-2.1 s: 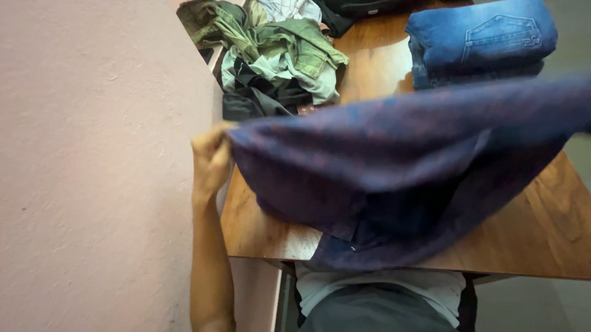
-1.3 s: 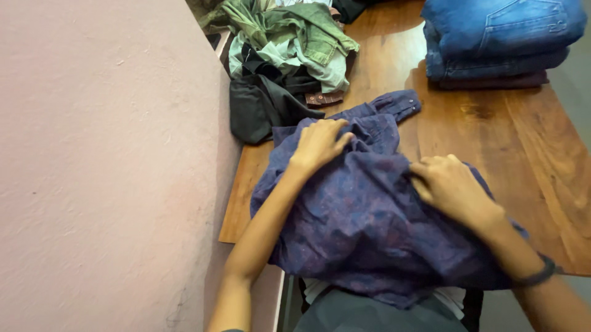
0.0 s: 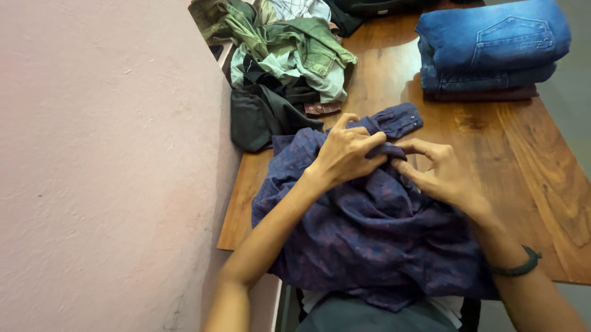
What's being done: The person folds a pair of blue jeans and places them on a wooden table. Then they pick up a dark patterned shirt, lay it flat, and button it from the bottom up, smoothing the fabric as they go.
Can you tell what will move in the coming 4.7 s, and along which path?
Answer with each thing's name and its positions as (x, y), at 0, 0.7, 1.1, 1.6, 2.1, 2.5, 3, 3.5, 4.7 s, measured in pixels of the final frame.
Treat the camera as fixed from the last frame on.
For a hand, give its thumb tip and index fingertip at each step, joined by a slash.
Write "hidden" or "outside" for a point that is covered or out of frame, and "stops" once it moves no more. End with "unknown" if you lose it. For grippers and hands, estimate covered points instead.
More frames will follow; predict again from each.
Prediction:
purple patterned button-up shirt: (374, 221) (384, 216) (381, 221) (385, 212) (390, 202) (378, 194) (397, 188) (391, 209) (405, 55)
left hand: (384, 157)/(381, 143) (374, 140)/(364, 136) (366, 134)/(360, 130) (366, 150)/(361, 148) (339, 123)/(337, 125) (296, 83)/(305, 92) (332, 117)/(331, 116) (335, 152)/(326, 131) unknown
right hand: (400, 162)/(397, 151) (428, 143)/(434, 144) (414, 174)/(415, 169) (433, 143)/(427, 140) (464, 118)/(457, 120) (477, 142)/(460, 134) (519, 56)/(511, 60) (462, 161)/(456, 123) (415, 31)/(421, 7)

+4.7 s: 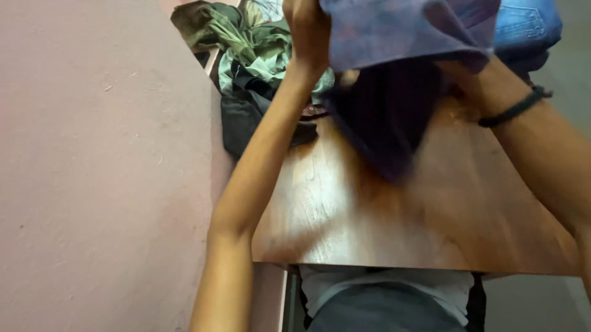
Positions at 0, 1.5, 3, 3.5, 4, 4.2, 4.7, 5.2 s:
purple patterned button-up shirt: (397, 60) (379, 155) (379, 145) (382, 150) (380, 152) (380, 152) (384, 143) (384, 143)
right hand: (405, 35)/(409, 11) (458, 245)/(434, 223) (399, 196)/(398, 186) (401, 196)/(401, 192) (387, 203)/(392, 196) (388, 201)/(392, 198) (376, 166)/(378, 165) (373, 167)/(372, 164)

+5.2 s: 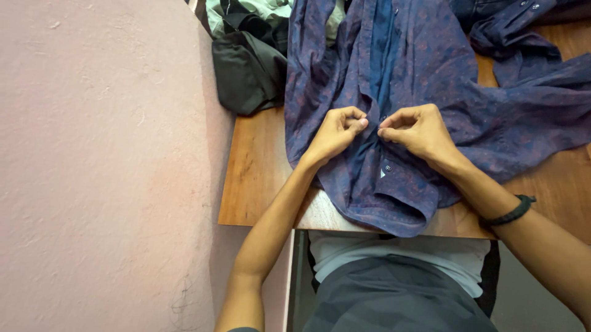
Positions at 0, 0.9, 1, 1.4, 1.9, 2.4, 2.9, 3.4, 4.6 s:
left hand: (366, 122)/(366, 123) (376, 122)/(374, 118) (376, 121)/(374, 118) (375, 120)/(377, 119) (374, 126)/(376, 123) (375, 125)/(374, 123) (382, 129)/(379, 121) (386, 127)/(381, 121) (382, 116)/(386, 114)
right hand: (382, 130)/(381, 126) (385, 125)/(388, 120) (386, 124)/(390, 120) (388, 117)/(396, 116) (385, 120)/(394, 117) (385, 120)/(396, 119) (384, 121)/(396, 118) (394, 117)/(410, 121) (397, 112)/(416, 119)

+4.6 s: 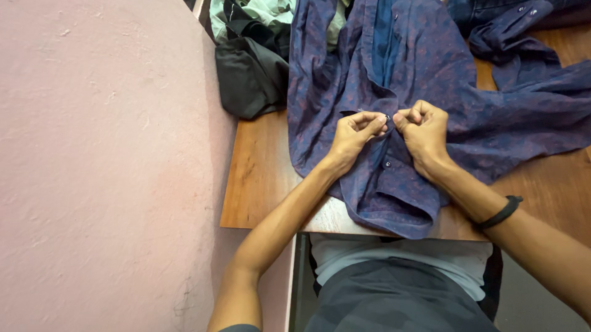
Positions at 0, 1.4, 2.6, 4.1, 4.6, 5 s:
left hand: (381, 120)/(384, 118) (391, 115)/(377, 119) (382, 102)/(380, 100) (383, 100)/(380, 95) (385, 100)/(381, 97) (386, 101)/(383, 99)
right hand: (395, 116)/(413, 123) (400, 118)/(404, 114) (400, 108)/(409, 106) (394, 100)/(395, 96) stops

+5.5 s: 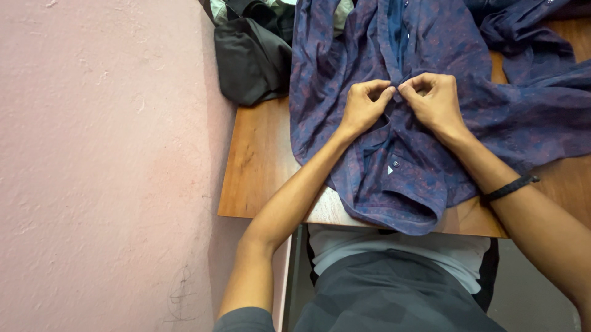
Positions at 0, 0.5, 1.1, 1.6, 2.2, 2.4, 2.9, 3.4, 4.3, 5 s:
purple patterned button-up shirt: (403, 92) (403, 92) (404, 91) (405, 86) (410, 84) (412, 83) (411, 83) (407, 86) (405, 95) (402, 96)
left hand: (393, 89)/(391, 84) (390, 88)/(392, 82) (394, 89)/(392, 86) (402, 93)/(400, 90) (409, 88)/(403, 86) (411, 85)/(406, 81) (407, 82)/(401, 78) (393, 77)/(387, 75) (377, 62)/(374, 67) (390, 95)/(383, 61)
right hand: (402, 84)/(405, 87) (401, 86)/(405, 87) (401, 88)/(401, 89) (404, 83)/(403, 87) (415, 79)/(416, 82) (416, 74)/(417, 80) (412, 73)/(408, 82) (393, 102)/(395, 107) (432, 58)/(432, 65) (398, 99)/(404, 86)

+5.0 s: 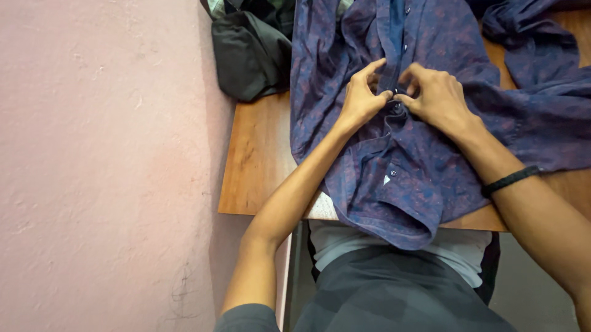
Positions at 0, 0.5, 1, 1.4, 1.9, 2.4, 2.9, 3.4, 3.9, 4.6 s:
left hand: (391, 93)/(384, 59) (386, 88)/(383, 75) (386, 77)/(384, 71) (394, 75)/(391, 67) (399, 79)/(395, 70) (405, 85)/(408, 76) (414, 88)/(415, 80) (410, 84)/(405, 82) stops
right hand: (398, 97)/(404, 84) (409, 89)/(408, 86) (416, 75)/(420, 73) (408, 73)/(412, 72) (409, 74)/(410, 69) (413, 73)/(412, 69) (416, 71)/(416, 69) (415, 79)/(416, 78) (415, 80)/(417, 75) (412, 77)/(415, 71)

